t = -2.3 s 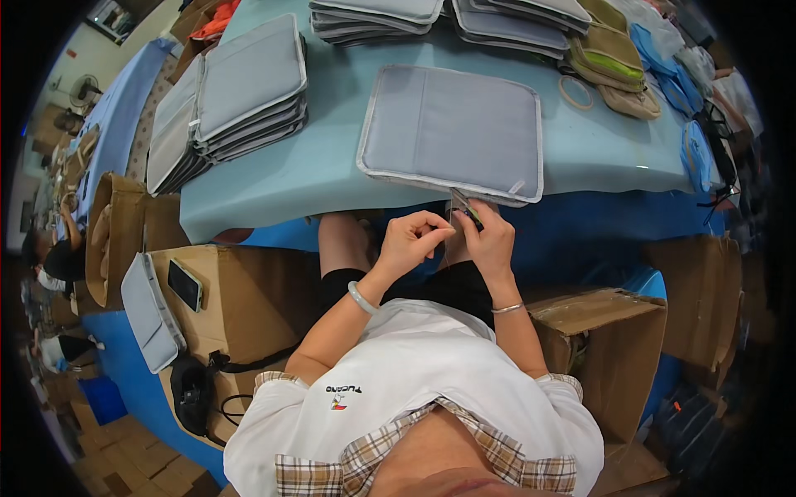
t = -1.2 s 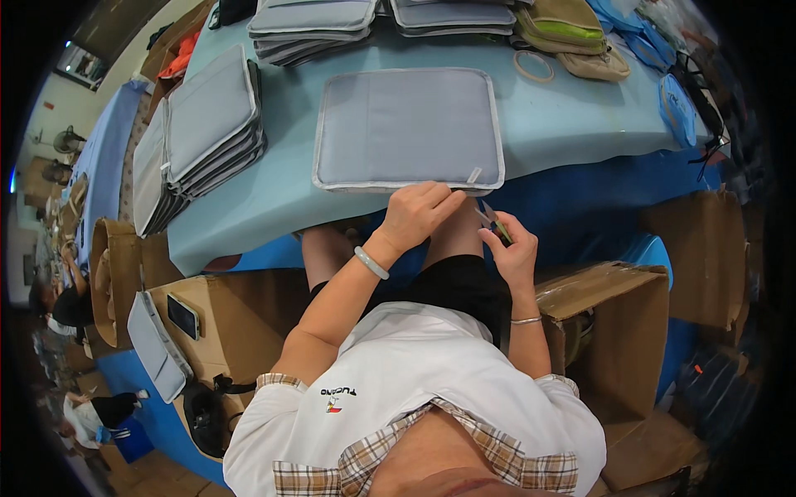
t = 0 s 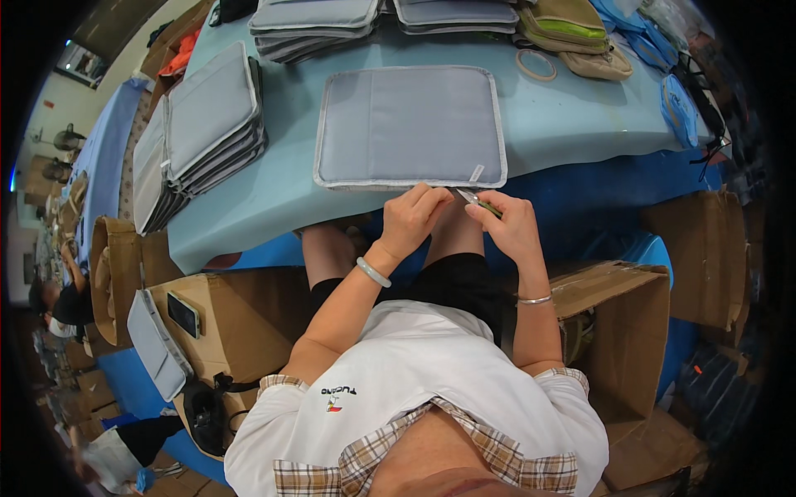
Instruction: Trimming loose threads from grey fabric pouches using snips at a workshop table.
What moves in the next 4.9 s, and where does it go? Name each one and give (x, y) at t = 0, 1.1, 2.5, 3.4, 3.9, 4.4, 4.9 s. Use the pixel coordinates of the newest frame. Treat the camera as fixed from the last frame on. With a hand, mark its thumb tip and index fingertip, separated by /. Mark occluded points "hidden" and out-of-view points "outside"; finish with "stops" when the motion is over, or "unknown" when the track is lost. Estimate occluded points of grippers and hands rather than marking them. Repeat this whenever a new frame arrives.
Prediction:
thread snips: (479, 203) (476, 209) (476, 210) (473, 221) (428, 215) (401, 207) (385, 202)
left hand: (446, 198)/(445, 197) (429, 186)/(427, 214) (449, 199)/(455, 205) (424, 220)/(422, 228) (364, 194)/(366, 194) (365, 202)/(369, 203) (363, 205)/(368, 207)
right hand: (473, 207)/(478, 202) (467, 214)/(476, 203) (469, 211)/(476, 199) (461, 223)/(469, 209) (416, 223)/(426, 206) (389, 215)/(401, 199) (375, 209)/(385, 194)

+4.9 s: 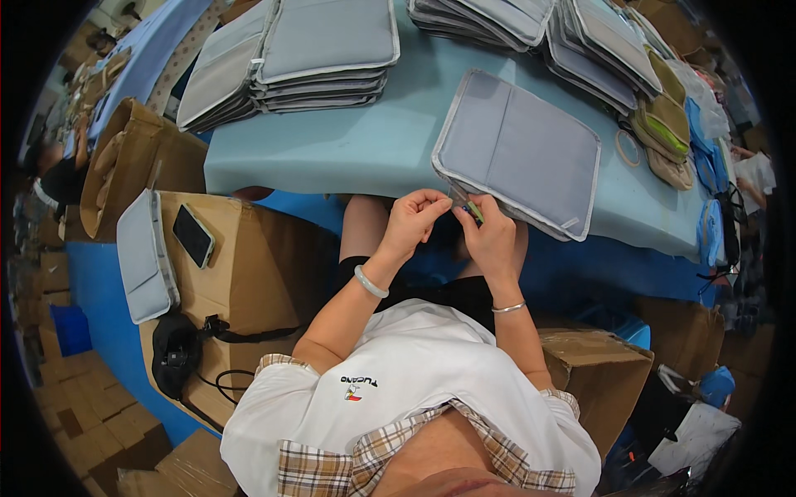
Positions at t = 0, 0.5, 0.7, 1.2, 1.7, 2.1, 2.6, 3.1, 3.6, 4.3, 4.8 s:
thread snips: (469, 206) (476, 229) (514, 253) (582, 275) (562, 256) (557, 243) (567, 230) (565, 227) (569, 220) (581, 218) (607, 188)
grey fabric pouch: (519, 152) (519, 152) (522, 152) (541, 131) (479, 152) (486, 148) (487, 143) (485, 141) (490, 145) (490, 110) (470, 57)
left hand: (447, 200)/(448, 203) (444, 219)/(439, 219) (479, 212)/(485, 196) (474, 169)/(493, 143) (462, 197)/(452, 180) (485, 209)/(469, 181) (475, 227)/(472, 218) (463, 216)/(459, 207) (488, 222)/(498, 206) (440, 149)/(460, 119) (398, 68)/(420, 61)
right hand: (457, 209)/(470, 199) (467, 233)/(482, 220) (497, 256)/(514, 242) (565, 264)/(582, 262) (551, 249)/(565, 247) (546, 236)/(555, 229) (553, 226)/(564, 220) (553, 225)/(561, 217) (555, 217)/(567, 208) (568, 209)/(575, 197) (596, 173)/(593, 165)

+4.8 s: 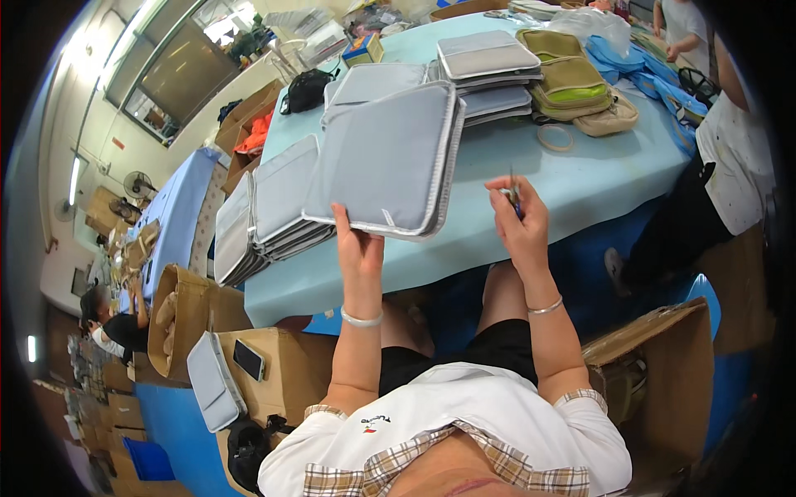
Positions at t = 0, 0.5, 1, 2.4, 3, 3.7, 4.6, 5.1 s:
thread snips: (514, 195) (479, 184) (505, 219) (633, 209) (609, 237) (615, 247) (354, 173) (404, 117)
grey fabric pouch: (386, 162) (398, 167) (415, 189) (486, 144) (470, 217) (480, 215) (269, 206) (275, 201)
left hand: (331, 204)/(347, 189) (347, 205)/(364, 191) (366, 217)/(378, 208) (380, 215)/(383, 193) (377, 297)/(385, 278) (383, 280)/(367, 264) (221, 269)/(218, 271) (217, 269)/(214, 276)
right hand: (494, 191)/(491, 187) (461, 179)/(462, 178) (485, 216)/(493, 205) (606, 186)/(610, 186) (594, 234)/(592, 226) (595, 251)/(598, 236) (340, 180)/(352, 180) (404, 119)/(406, 112)

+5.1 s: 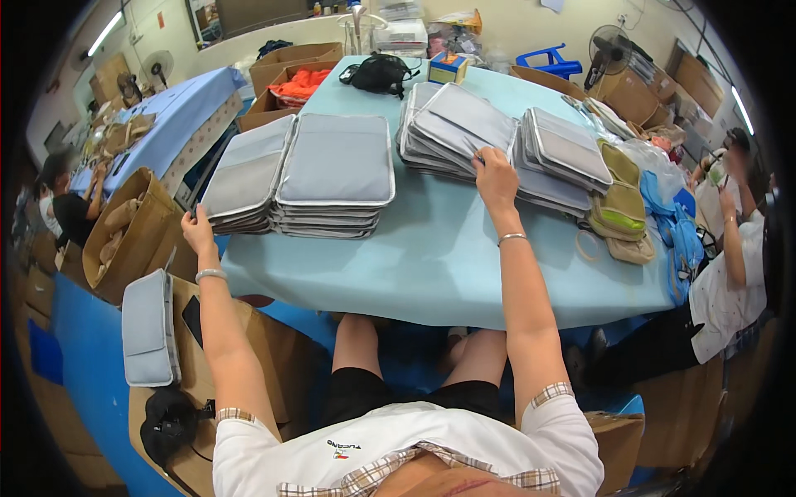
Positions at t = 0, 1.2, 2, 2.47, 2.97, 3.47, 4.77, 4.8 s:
thread snips: (479, 158) (577, 274) (518, 314) (503, 323) (475, 318) (475, 312) (455, 304) (455, 304)
grey fabric pouch: (463, 122) (490, 242) (482, 247) (471, 256) stops
left hand: (200, 202)/(192, 208) (420, 252)/(415, 250) (465, 297)/(473, 286) (443, 304)/(446, 299) (446, 304)/(443, 301) (448, 305)/(444, 301) (430, 297)/(426, 292) (429, 300)/(426, 295)
right hand: (477, 160)/(483, 154) (565, 275)/(563, 268) (523, 322)/(514, 309) (499, 328)/(497, 315) (468, 321)/(477, 317) (468, 311)/(476, 311) (447, 306)/(459, 302) (447, 307)/(458, 303)

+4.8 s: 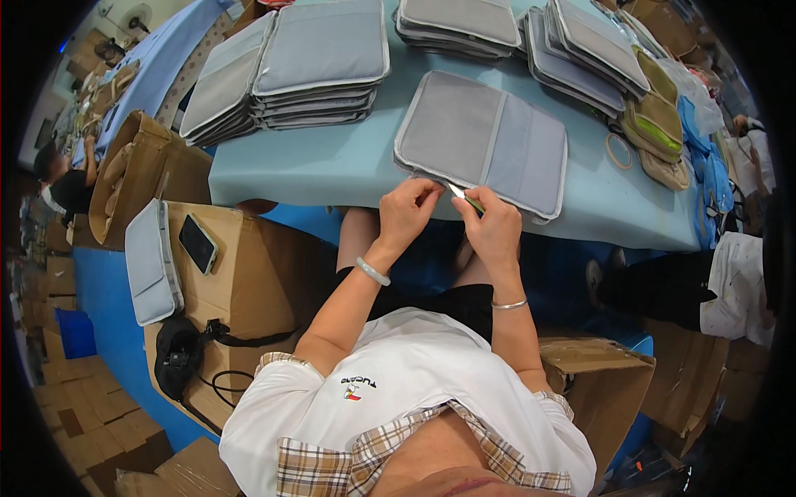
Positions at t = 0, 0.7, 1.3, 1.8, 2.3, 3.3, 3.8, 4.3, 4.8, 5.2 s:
thread snips: (466, 196) (490, 199) (457, 183) (457, 183) (459, 183) (507, 206) (528, 218) (491, 239) (485, 233) (490, 244)
grey fabric pouch: (483, 142) (484, 140) (485, 140) (485, 140) (485, 139) (483, 141) (493, 154) stops
left hand: (437, 191)/(434, 186) (434, 174)/(440, 171) (431, 162)/(432, 160) (431, 159)/(433, 156) (430, 156)/(433, 154) (448, 200)/(446, 198) (463, 215)/(458, 209) unknown
right hand: (456, 200)/(470, 196) (478, 205)/(495, 198) (455, 190)/(468, 185) (455, 189)/(469, 183) (457, 189)/(471, 185) (501, 208)/(515, 193) (522, 220)/(533, 209) (480, 244)/(494, 232) (477, 233)/(488, 222) (483, 249)/(496, 239)

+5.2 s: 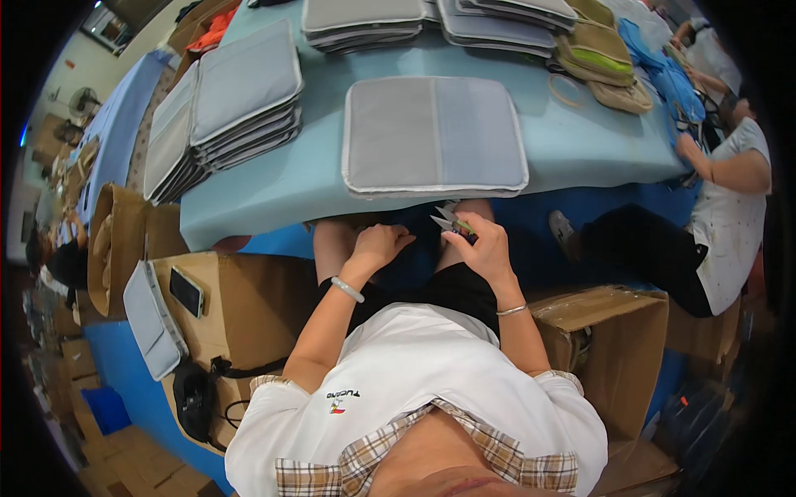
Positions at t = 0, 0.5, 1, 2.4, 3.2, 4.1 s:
thread snips: (454, 224) (510, 223) (540, 219) (520, 189) (453, 195) (506, 196)
grey fabric pouch: (434, 135) (433, 137) (377, 65) (430, 140) stops
left hand: (411, 231)/(402, 234) (432, 187)/(455, 161) (339, 110)/(333, 96) (409, 198)/(405, 191) (410, 183)/(407, 179) (400, 219)/(398, 213)
right hand: (448, 231)/(459, 217) (497, 223)/(510, 213) (523, 214)/(535, 205) (502, 188)/(515, 181) (449, 202)/(461, 189) (489, 197)/(505, 181)

